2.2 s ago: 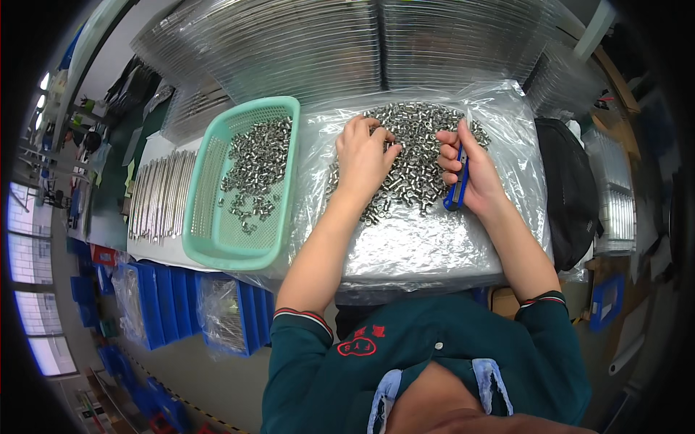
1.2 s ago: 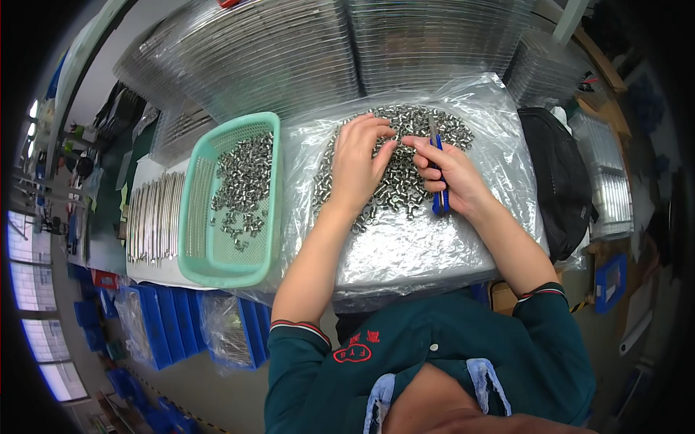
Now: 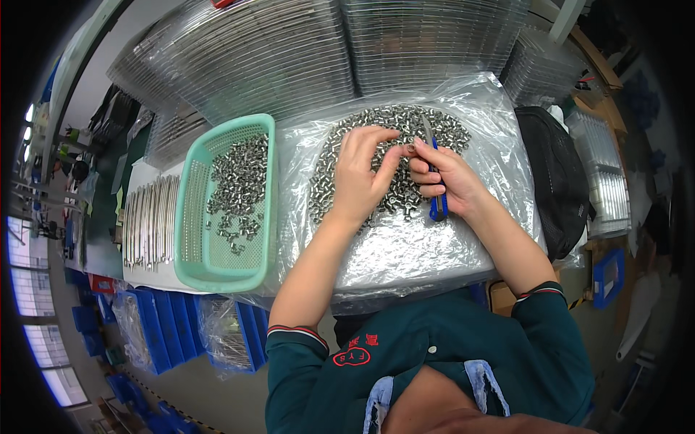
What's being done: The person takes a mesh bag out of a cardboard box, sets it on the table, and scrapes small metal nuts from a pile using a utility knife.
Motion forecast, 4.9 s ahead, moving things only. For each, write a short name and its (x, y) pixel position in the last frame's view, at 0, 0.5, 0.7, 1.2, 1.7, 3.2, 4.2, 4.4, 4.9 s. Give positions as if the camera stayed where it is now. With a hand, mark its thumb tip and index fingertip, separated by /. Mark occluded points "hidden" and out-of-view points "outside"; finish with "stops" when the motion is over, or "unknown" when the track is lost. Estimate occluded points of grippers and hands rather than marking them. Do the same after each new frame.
blue utility knife: (434, 168) (433, 170) (434, 169) (434, 169) (433, 169) (432, 150) (444, 149) (449, 150) (437, 168)
small metal elbow fitting: (410, 151) (408, 149) (409, 148) (407, 146) (408, 149) (391, 135) stops
left hand: (396, 148)/(392, 134) (405, 156)/(404, 143) (403, 154)/(403, 143) (397, 144)/(403, 142) (405, 156)/(404, 143) (389, 142)/(389, 126) (380, 138)/(383, 128) (381, 139)/(388, 132) (382, 139)/(391, 131)
right hand: (418, 141)/(402, 153) (415, 145)/(413, 155) (416, 144)/(413, 155) (417, 142)/(405, 156) (417, 142)/(413, 153) (417, 149)/(415, 137) (422, 144)/(420, 130) (425, 138)/(416, 133) (417, 148)/(402, 151)

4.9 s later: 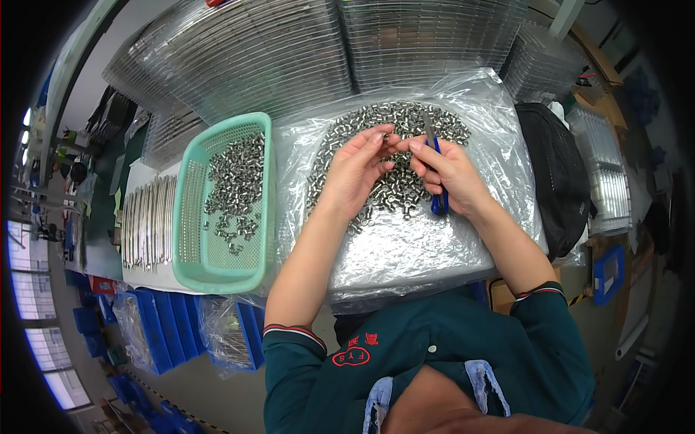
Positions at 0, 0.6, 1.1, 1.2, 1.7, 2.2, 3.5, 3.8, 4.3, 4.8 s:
small metal elbow fitting: (389, 136) (409, 144) hidden hidden hidden hidden hidden hidden hidden hidden
small metal elbow fitting: hidden hidden hidden hidden hidden (391, 138) (410, 149) stops
left hand: (381, 137)/(389, 128) (375, 141)/(375, 129) (319, 123)/(333, 111) (263, 126)/(288, 105) (358, 139)/(352, 133) (386, 146)/(383, 135) (390, 145)/(386, 132) (406, 158)/(404, 143) (403, 154)/(404, 140) (402, 156)/(398, 136)
right hand: (416, 146)/(401, 148) (417, 140)/(396, 145) (419, 142)/(399, 145) (421, 139)/(400, 142) (443, 118)/(419, 133) (417, 138)/(404, 146) (418, 138)/(403, 153) (417, 141)/(411, 154) (414, 145)/(413, 153) (414, 146)/(403, 147)

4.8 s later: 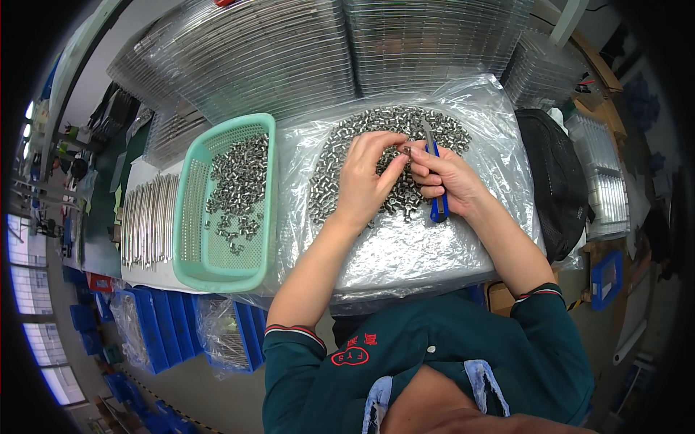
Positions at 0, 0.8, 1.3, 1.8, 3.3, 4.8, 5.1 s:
small metal elbow fitting: (407, 150) (404, 147) (399, 137) (388, 136) (392, 140) (409, 154) hidden
left hand: (404, 159)/(400, 139) (399, 150)/(400, 141) (393, 144)/(396, 134) (384, 140)/(384, 129) (381, 141)/(388, 133) (410, 161)/(404, 144) (303, 124)/(315, 112)

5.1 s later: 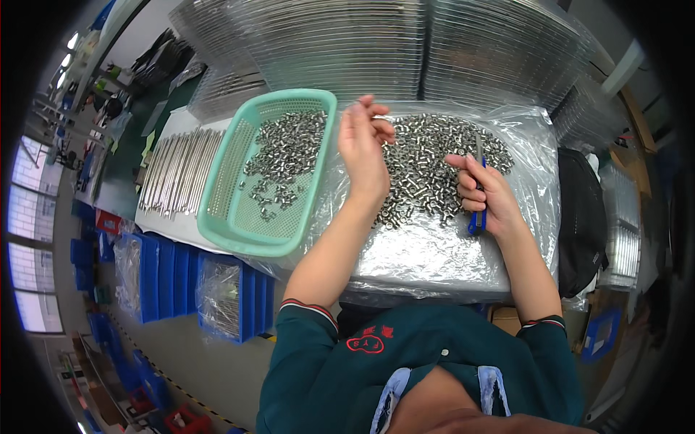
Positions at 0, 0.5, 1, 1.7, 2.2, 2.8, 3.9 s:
left hand: (367, 110)/(379, 102) (413, 128)/(410, 120) (431, 175)/(424, 167) (447, 161)/(446, 150) (449, 164)/(453, 151) (434, 154)/(432, 141) (453, 166)/(456, 153)
right hand: (469, 156)/(448, 160) (498, 141)/(476, 154) (487, 145)/(470, 153) (464, 158)/(454, 164) (465, 159)/(458, 162) (472, 152)/(454, 161) (465, 159)/(460, 163)

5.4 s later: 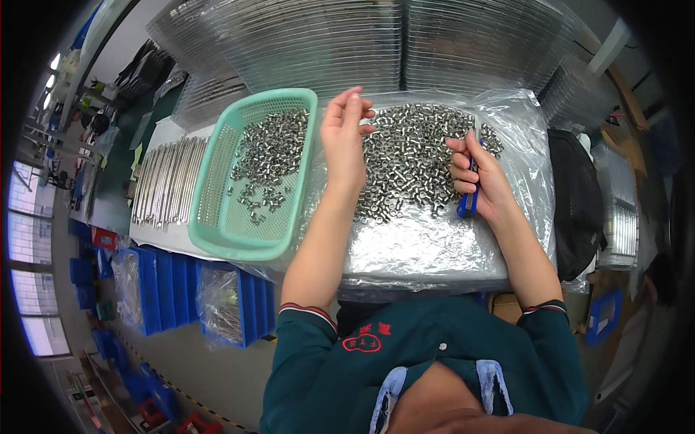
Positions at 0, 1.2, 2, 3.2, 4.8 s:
small metal elbow fitting: hidden (445, 148) (448, 148) (447, 147) (428, 141)
left hand: (351, 96)/(361, 91) (437, 155)/(436, 147) (426, 143)/(423, 141) (442, 153)/(445, 141) (428, 146)/(426, 136)
right hand: (471, 134)/(447, 144) (451, 146)/(448, 154) (455, 144)/(441, 153) (453, 147)/(450, 157) (454, 155)/(454, 143)

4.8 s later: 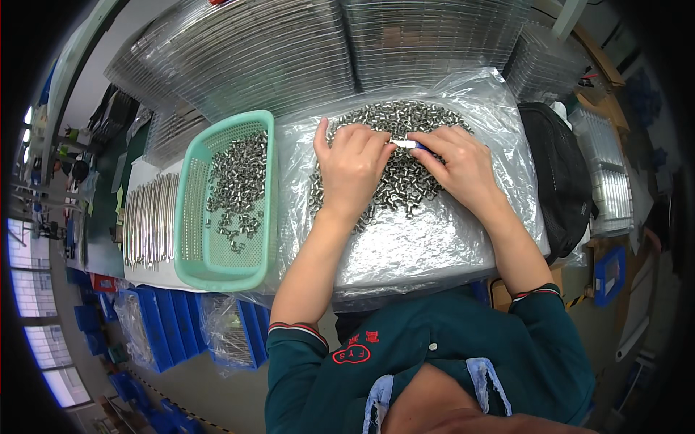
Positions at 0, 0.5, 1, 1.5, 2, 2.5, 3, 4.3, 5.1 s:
blue utility knife: (432, 151) (439, 141) (436, 163) (438, 162) (438, 161) (444, 160) (444, 159) (437, 162) (436, 167)
small metal elbow fitting: (390, 141) (392, 136) (407, 146) (408, 148) (410, 145) hidden hidden hidden hidden
left hand: (391, 146)/(386, 136) (391, 147)/(386, 137) (401, 153)/(401, 138) (403, 153)/(399, 130) (404, 152)/(400, 134) (316, 112)/(333, 108) (388, 156)/(385, 147) (402, 152)/(401, 140) (409, 155)/(410, 139)
right hand: (419, 151)/(416, 138) (424, 142)/(422, 127) (415, 145)/(412, 158) (414, 147)/(400, 145) (416, 146)/(399, 145) (432, 128)/(413, 143) (431, 126)/(414, 135) (415, 144)/(413, 150) (418, 141)/(415, 153)

